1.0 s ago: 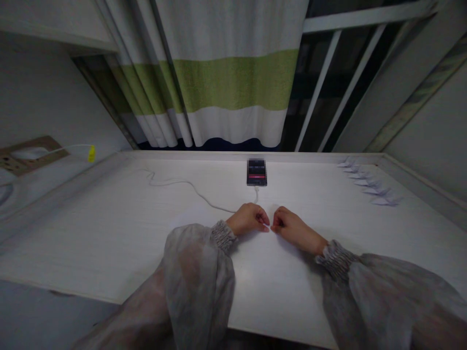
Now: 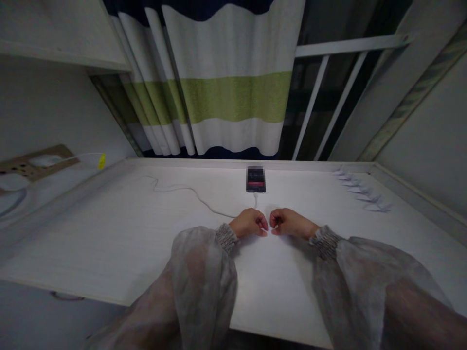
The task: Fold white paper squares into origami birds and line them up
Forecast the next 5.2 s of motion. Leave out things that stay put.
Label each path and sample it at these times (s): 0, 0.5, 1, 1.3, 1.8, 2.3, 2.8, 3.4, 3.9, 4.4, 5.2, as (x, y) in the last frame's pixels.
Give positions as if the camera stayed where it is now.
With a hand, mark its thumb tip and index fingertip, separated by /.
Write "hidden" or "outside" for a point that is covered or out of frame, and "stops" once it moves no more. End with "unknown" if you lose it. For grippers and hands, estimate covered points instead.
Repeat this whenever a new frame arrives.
white folded origami paper: (269, 226) (270, 225) (268, 228) (268, 227) (270, 227) (271, 227) (269, 212) (270, 214) (268, 211) (271, 212) (272, 212)
left hand: (266, 237)/(267, 232) (266, 236)/(268, 232) (266, 237)/(267, 231) (262, 237)/(266, 230) (264, 236)/(267, 230) (272, 232)/(270, 219) (272, 210)/(265, 209) (275, 213)/(267, 213) (273, 214)/(267, 216) (274, 212)/(271, 214) (274, 213)/(269, 208)
right hand: (275, 233)/(274, 228) (277, 232)/(275, 228) (271, 232)/(272, 229) (273, 232)/(274, 229) (276, 231)/(272, 224) (274, 233)/(272, 224) (272, 212)/(272, 214) (275, 212)/(274, 213) (274, 215)/(273, 217) (274, 216)/(274, 216) (277, 211)/(275, 213)

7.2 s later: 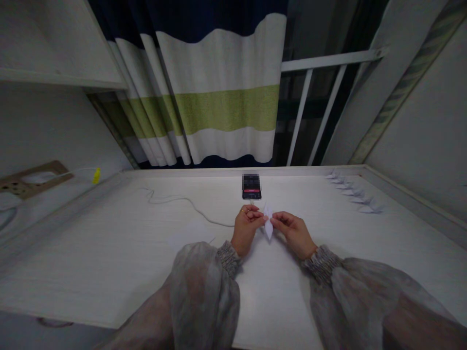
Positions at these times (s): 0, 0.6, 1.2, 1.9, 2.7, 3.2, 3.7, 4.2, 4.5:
left hand: (268, 217)/(257, 210) (269, 221)/(259, 209) (270, 220)/(259, 214) (266, 222)/(266, 213) (270, 224)/(266, 221) (272, 222)/(266, 219) (271, 222)/(264, 217) stops

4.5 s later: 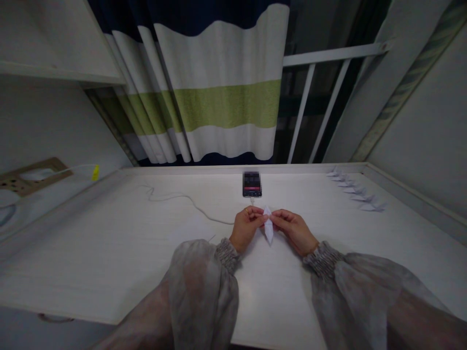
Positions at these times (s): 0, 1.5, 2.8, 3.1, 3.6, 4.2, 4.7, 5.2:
white folded origami paper: (269, 225) (271, 222) (268, 227) (266, 228) (268, 211) (261, 214) (269, 224) (272, 224)
left hand: (270, 217)/(263, 214) (272, 218)/(269, 221) (271, 217)/(267, 220) (269, 214)/(264, 222) (267, 212)/(265, 214) (264, 213)/(265, 215) (269, 219)/(263, 212) (270, 220)/(269, 217)
right hand: (270, 217)/(271, 221) (271, 217)/(273, 223) (265, 223)/(270, 229) (264, 224)/(269, 228) (274, 219)/(271, 219) (272, 229)/(262, 218) (276, 225)/(268, 222) (273, 225)/(270, 224)

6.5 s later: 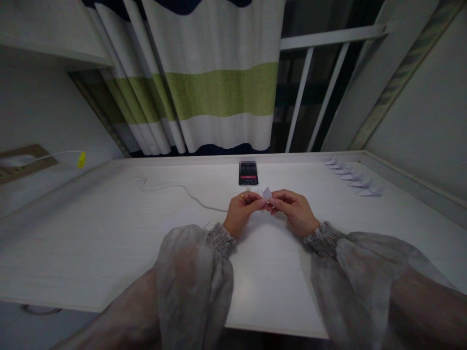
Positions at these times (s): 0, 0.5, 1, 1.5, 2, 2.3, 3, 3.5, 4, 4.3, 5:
white folded origami paper: (267, 197) (266, 198) (265, 199) (265, 196) (262, 202) (262, 204) (261, 204) (263, 200) stops
left hand: (266, 201)/(263, 201) (265, 201)/(261, 201) (266, 201)/(261, 201) (265, 200)/(255, 195) (267, 199)/(262, 198) (266, 199)/(258, 207) (254, 190)/(257, 203) (267, 204)/(268, 199) (269, 204)/(268, 197) stops

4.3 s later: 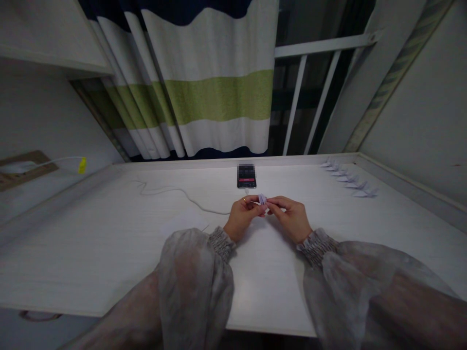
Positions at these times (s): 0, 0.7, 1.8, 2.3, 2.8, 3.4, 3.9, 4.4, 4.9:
right hand: (267, 204)/(263, 205) (267, 203)/(262, 203) (261, 211)/(265, 208) (263, 206)/(265, 205) (265, 203)/(267, 203) (265, 202)/(268, 204) (264, 203)/(267, 206) (266, 203)/(270, 202) (266, 203)/(271, 198)

